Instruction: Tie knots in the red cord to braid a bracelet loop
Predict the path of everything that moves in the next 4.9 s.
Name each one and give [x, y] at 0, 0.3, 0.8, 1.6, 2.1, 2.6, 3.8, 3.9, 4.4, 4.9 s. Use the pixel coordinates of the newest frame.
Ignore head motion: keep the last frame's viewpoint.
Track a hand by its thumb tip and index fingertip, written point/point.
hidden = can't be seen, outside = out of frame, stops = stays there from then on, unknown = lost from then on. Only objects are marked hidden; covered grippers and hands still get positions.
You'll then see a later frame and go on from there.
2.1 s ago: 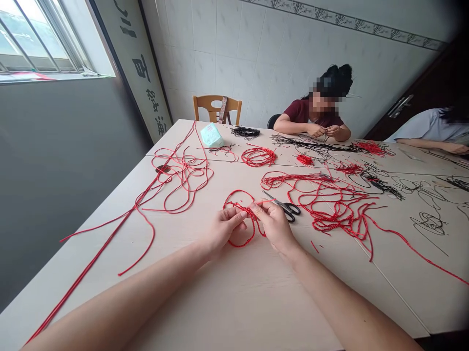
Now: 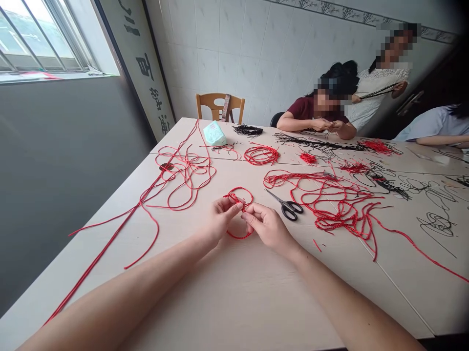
red braided cord bracelet: [240, 210] [240, 209] [241, 209] [241, 206] [243, 208] [245, 209] [246, 194] stops
left hand: [244, 203]/[246, 208] [241, 200]/[246, 205] [241, 201]/[242, 207] [244, 205]/[243, 213] [246, 206]/[241, 215] [248, 207]/[250, 212] [248, 193]/[247, 198] [247, 193]/[247, 198] [247, 193]/[245, 200] [246, 194]/[243, 198]
right hand: [245, 214]/[247, 223] [246, 213]/[247, 221] [247, 211]/[243, 212] [252, 206]/[250, 212] [263, 202]/[256, 197] [258, 205]/[256, 208] [251, 191]/[249, 195] [252, 190]/[249, 196] [253, 192]/[250, 199] [253, 202]/[254, 204]

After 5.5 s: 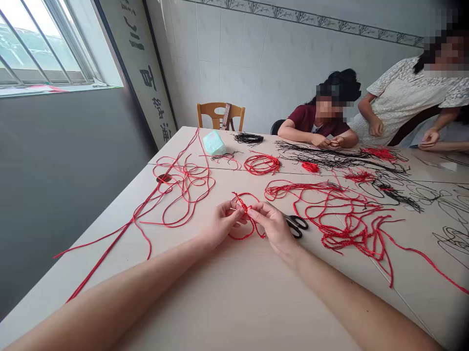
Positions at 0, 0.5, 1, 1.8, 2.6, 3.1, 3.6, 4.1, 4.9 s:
right hand: [250, 211]/[250, 211] [251, 212]/[252, 210] [249, 215]/[251, 211] [255, 211]/[251, 209] [253, 220]/[254, 221] [250, 213]/[250, 211] [253, 209]/[250, 210] [254, 210]/[256, 205] [253, 210]/[252, 208]

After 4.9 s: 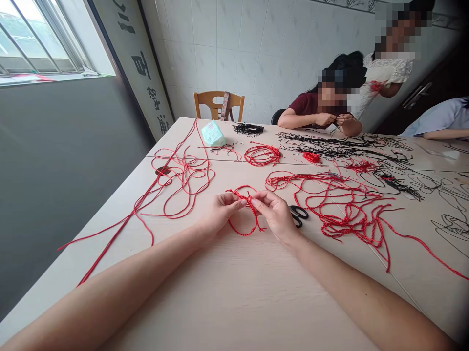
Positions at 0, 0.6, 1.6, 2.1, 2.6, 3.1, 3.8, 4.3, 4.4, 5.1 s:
red braided cord bracelet: [246, 206] [246, 207] [249, 204] [247, 207] [247, 207] [239, 204] [237, 198] [238, 199] [240, 199] [241, 202]
right hand: [254, 200]/[253, 199] [254, 199]/[253, 200] [261, 193]/[261, 194] [255, 198]/[253, 201] [254, 197]/[253, 202] [250, 206]/[249, 207] [240, 207]/[237, 207] [249, 206]/[246, 206] [252, 203]/[249, 204] [251, 204]/[250, 205]

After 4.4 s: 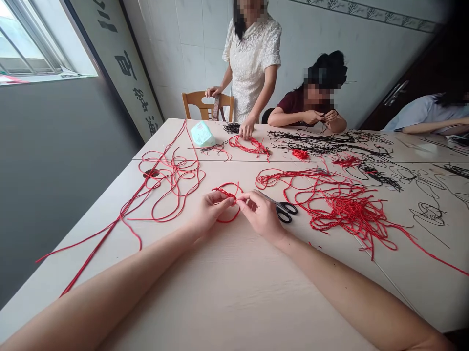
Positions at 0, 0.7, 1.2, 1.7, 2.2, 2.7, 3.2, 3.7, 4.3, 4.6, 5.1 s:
left hand: [234, 199]/[233, 204] [236, 202]/[235, 206] [237, 212]/[237, 212] [236, 214]/[236, 216] [235, 206]/[235, 210] [235, 204]/[236, 207] [237, 206]/[231, 203] [238, 203]/[237, 199] [236, 201]/[235, 201] stops
right hand: [241, 202]/[238, 203] [239, 203]/[240, 203] [239, 205]/[239, 207] [241, 211]/[239, 210] [246, 208]/[240, 209] [246, 203]/[243, 203] [239, 204]/[242, 204] [246, 196]/[249, 198] [244, 199]/[248, 200] [242, 200]/[246, 202] [240, 201]/[244, 203]

